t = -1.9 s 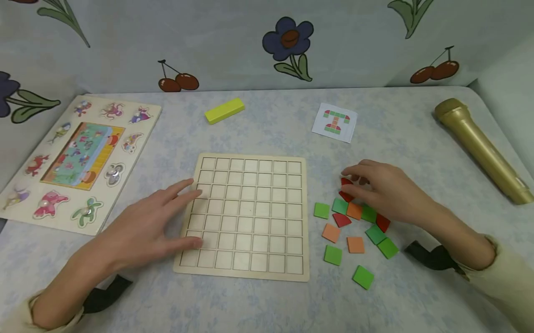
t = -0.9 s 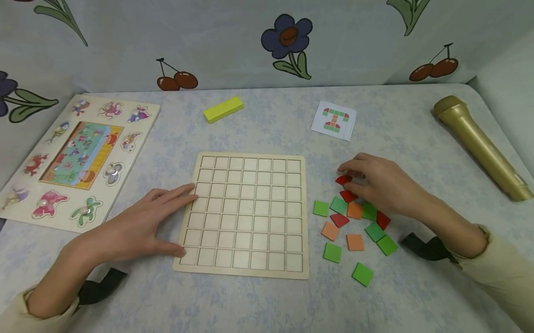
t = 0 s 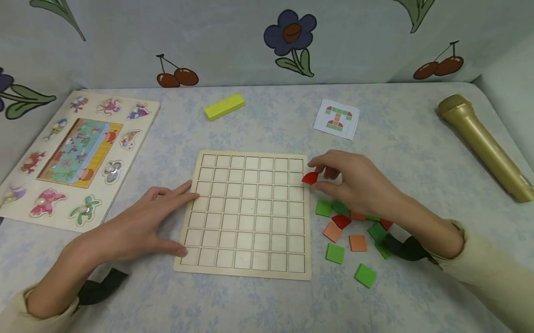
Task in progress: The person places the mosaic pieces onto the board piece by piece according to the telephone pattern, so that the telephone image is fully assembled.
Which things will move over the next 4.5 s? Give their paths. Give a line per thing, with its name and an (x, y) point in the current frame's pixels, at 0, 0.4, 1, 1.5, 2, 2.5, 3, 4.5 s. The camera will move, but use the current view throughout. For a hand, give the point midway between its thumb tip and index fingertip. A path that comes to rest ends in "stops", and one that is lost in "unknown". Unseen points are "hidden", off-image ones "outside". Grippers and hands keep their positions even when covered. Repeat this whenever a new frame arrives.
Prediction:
red quarter-circle tile: (310, 179) (291, 179) (280, 180) (235, 174) stops
wooden grid board: (248, 213) (249, 214) (256, 212) (262, 211) stops
left hand: (198, 223) (193, 227) (198, 227) (209, 229) unknown
right hand: (317, 178) (296, 182) (285, 181) (236, 170) (234, 170) (235, 171) (234, 173) (302, 169)

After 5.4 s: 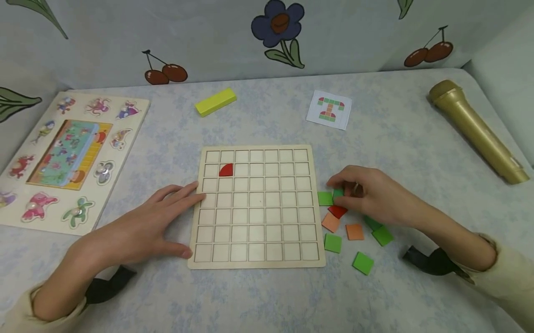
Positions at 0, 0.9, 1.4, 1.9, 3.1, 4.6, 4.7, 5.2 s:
light green square tile: (325, 198) (325, 199) (326, 198) (305, 189) (224, 182) stops
right hand: (335, 197) (328, 204) (328, 205) (306, 193) (224, 183) (229, 184) (233, 183) (305, 181)

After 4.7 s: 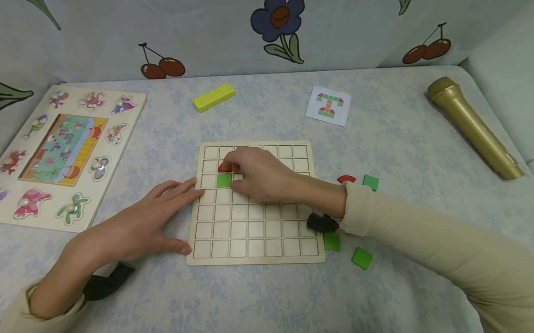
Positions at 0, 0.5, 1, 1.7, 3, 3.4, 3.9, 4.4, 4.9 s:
dark green square tile: (339, 192) (339, 192) (339, 192) (340, 192) (283, 180) (247, 167) (240, 165) stops
right hand: (232, 179) (305, 177) (345, 192) (344, 196) (285, 183) (251, 165) (242, 161) (243, 164) (253, 164)

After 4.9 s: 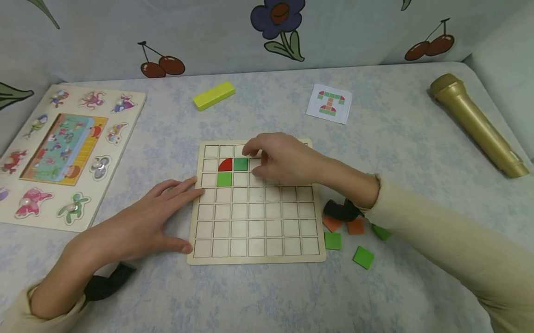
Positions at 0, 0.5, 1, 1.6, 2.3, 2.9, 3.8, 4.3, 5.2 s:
dark green square tile: (372, 179) (372, 179) (372, 179) (373, 180) (374, 178) (370, 176) (300, 173) (261, 165) (257, 163)
right hand: (253, 163) (311, 166) (372, 173) (378, 183) (379, 181) (373, 180) (302, 176) (263, 165) (259, 161)

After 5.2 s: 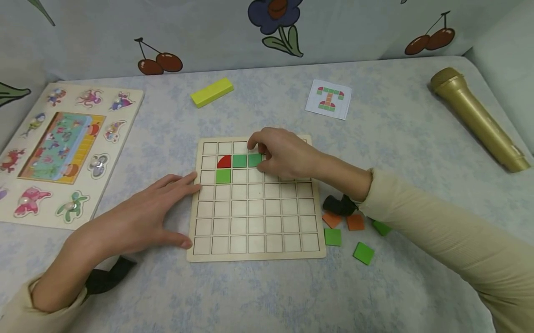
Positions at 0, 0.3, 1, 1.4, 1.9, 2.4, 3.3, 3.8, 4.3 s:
dark green square tile: (373, 211) (373, 211) (373, 211) (373, 211) (373, 211) (373, 211) (370, 209) (367, 208) (305, 179)
right hand: (257, 158) (258, 160) (272, 158) (323, 176) (366, 201) (370, 210) (365, 214) (366, 213) (307, 183)

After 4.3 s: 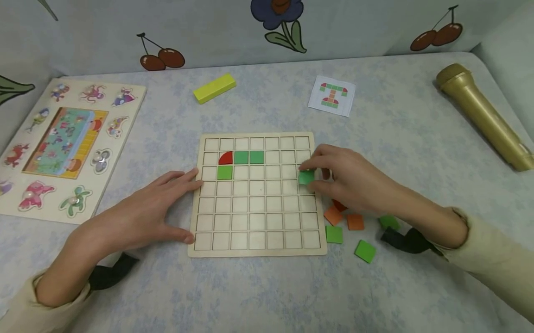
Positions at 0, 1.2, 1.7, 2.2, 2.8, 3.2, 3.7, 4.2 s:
dark green square tile: (306, 177) (272, 157) stops
red quarter-circle tile: (348, 167) (348, 167) (348, 167) (348, 167) (348, 167) (348, 168) (347, 165) (325, 157)
right hand: (309, 181) (274, 156) (283, 153) (333, 159) (352, 171) (349, 172) (349, 171) (326, 162)

